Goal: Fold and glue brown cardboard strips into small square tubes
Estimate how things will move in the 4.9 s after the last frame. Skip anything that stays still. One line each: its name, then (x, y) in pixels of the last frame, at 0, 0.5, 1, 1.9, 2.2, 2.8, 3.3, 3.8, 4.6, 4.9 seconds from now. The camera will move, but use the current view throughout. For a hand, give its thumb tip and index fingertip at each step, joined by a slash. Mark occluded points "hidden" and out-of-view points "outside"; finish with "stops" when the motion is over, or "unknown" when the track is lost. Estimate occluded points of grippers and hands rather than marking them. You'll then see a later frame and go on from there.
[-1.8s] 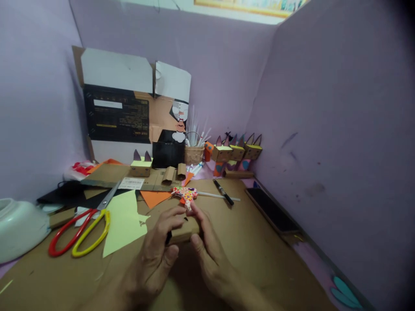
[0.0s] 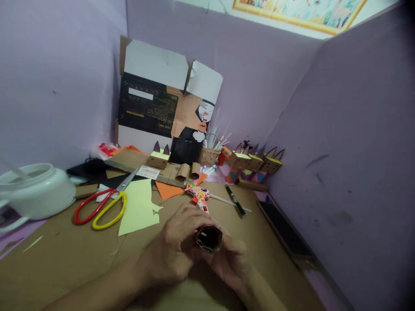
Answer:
short brown cardboard tube: (200, 236) (199, 227) (194, 225) (196, 228) (192, 225) (191, 224) (186, 213) (175, 226) stops
short brown cardboard tube: (209, 238) (218, 226) (213, 226) (210, 223) (202, 224) (203, 231) (197, 219) (190, 228) (193, 221) (193, 221)
long brown cardboard tube: (184, 172) (184, 172) (184, 172) (184, 172) (184, 172) (184, 172) (184, 172) (184, 172) (187, 165) (179, 184)
long brown cardboard tube: (195, 171) (195, 171) (195, 171) (195, 171) (195, 171) (195, 171) (195, 171) (195, 171) (199, 164) (196, 183)
left hand: (202, 248)/(218, 226) (205, 244)/(212, 211) (205, 238)/(208, 217) (189, 252)/(204, 224) (195, 237)/(196, 220) (193, 242)/(197, 225) (197, 226)/(195, 209) (177, 198)/(174, 189) (189, 168)/(188, 166) (181, 192)/(182, 179)
right hand: (222, 235)/(212, 222) (207, 234)/(214, 208) (207, 235)/(206, 213) (200, 233)/(203, 198) (196, 236)/(187, 204) (187, 242)/(188, 225) (193, 227)/(192, 210) (194, 220)/(195, 198) (198, 166)/(198, 165) (197, 191)/(193, 179)

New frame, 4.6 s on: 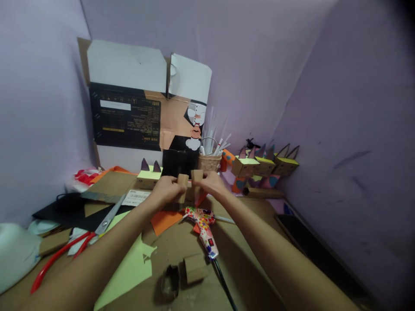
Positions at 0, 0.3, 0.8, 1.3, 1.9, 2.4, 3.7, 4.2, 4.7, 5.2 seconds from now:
long brown cardboard tube: (182, 184) (171, 218) (175, 234) (176, 232) (171, 228) (173, 232) (170, 232) (171, 234) (171, 236) (174, 229)
long brown cardboard tube: (197, 180) (194, 214) (190, 229) (191, 229) (192, 227) (189, 233) (191, 228) (191, 230) (191, 232) (194, 230)
left hand: (184, 189)/(183, 185) (173, 233)/(174, 210) (173, 257)/(181, 229) (173, 256)/(182, 228) (173, 236)/(174, 226) (171, 228)/(174, 233) (165, 228)/(168, 227) (167, 230)/(168, 229) (167, 234)/(175, 227) (165, 225)/(169, 223)
right hand: (195, 183)/(195, 181) (196, 228)/(188, 210) (188, 245)/(182, 217) (189, 246)/(182, 224) (191, 233)/(189, 213) (189, 225)/(185, 225) (190, 214)/(189, 222) (190, 214)/(187, 221) stops

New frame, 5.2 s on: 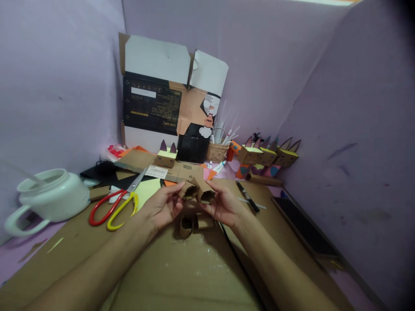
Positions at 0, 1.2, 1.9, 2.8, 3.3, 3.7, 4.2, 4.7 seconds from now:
long brown cardboard tube: (189, 190) (190, 194) (203, 202) (206, 218) (204, 218) (209, 225) (208, 214) (204, 213)
long brown cardboard tube: (206, 192) (211, 177) stops
left hand: (184, 185)/(187, 185) (195, 199)/(189, 189) (194, 202)/(189, 204) (208, 221)/(207, 237) (212, 222)/(210, 235) (215, 230)/(215, 252) (207, 219)/(210, 228) (206, 218)/(208, 221)
right hand: (205, 182)/(200, 184) (203, 191)/(203, 180) (214, 209)/(213, 197) (218, 216)/(209, 219) (212, 218)/(207, 216) (217, 220)/(212, 229) (220, 211)/(211, 210) (212, 219)/(206, 219)

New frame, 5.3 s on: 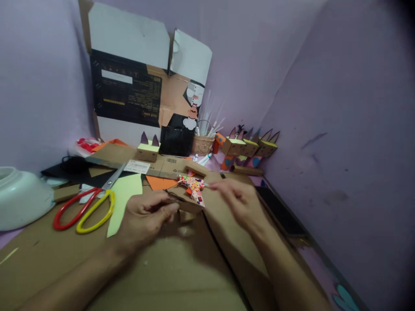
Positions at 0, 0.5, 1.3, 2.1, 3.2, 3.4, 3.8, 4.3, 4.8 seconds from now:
long brown cardboard tube: (185, 203) (153, 177) (160, 183) (166, 197) (168, 198) (168, 199) (168, 198) (167, 192) (167, 192)
colorful patterned hot glue gun: (193, 185) (193, 185) (206, 171) (198, 202) (199, 204) (198, 203) (200, 203) (203, 201) (203, 200)
left hand: (176, 203)/(174, 216) (147, 180)/(147, 179) (153, 185)/(151, 186) (162, 196)/(153, 195) (166, 196)/(159, 197) (166, 197)/(159, 198) (165, 196)/(158, 197) (163, 193)/(154, 193) (162, 192)/(152, 192)
right hand: (221, 185)/(212, 189) (218, 175)/(223, 182) (198, 192)/(198, 188) (192, 218)/(188, 197) (190, 220)/(187, 200) (191, 219)/(189, 197) (193, 219)/(190, 198) (195, 217)/(192, 203) (197, 216)/(193, 203)

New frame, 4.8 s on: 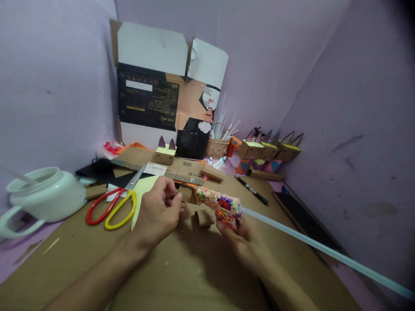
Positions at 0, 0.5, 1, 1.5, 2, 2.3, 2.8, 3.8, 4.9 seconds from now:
long brown cardboard tube: (188, 194) (176, 193) (185, 220) (206, 302) (219, 305) (217, 284) (216, 294) (222, 267) (209, 203)
colorful patterned hot glue gun: (221, 205) (234, 183) (207, 179) (209, 183) stops
left hand: (182, 194)/(174, 194) (170, 186)/(158, 183) (179, 202)/(171, 197) (204, 274)/(201, 261) (213, 288)/(219, 276) (215, 274)/(217, 262) (215, 274)/(218, 264) (220, 241)/(208, 234) (207, 206)/(189, 194)
right hand: (217, 220)/(212, 207) (228, 196)/(229, 192) (209, 182)/(211, 184) (217, 279)/(217, 271) (227, 282)/(226, 297) (229, 267)/(232, 283) (221, 275)/(233, 281) (220, 245)/(221, 232) (227, 221)/(233, 213)

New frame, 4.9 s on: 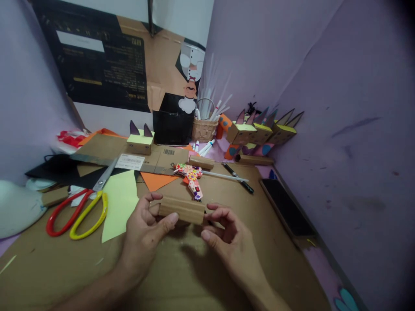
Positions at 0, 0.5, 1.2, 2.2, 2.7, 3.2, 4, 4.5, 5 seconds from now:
long brown cardboard tube: (182, 210) (206, 217) (200, 233) outside outside (202, 306) (192, 244) (197, 241) (201, 231)
left hand: (179, 216)/(160, 199) (183, 223)/(168, 210) (200, 242)/(195, 231) (189, 297)/outside unknown
right hand: (200, 232)/(210, 219) (204, 225)/(203, 214) (204, 238)/(211, 244) (211, 308)/outside (208, 308)/outside (201, 292)/(201, 308) (206, 245)/(206, 254) (204, 236)/(202, 241) (202, 237)/(198, 232)

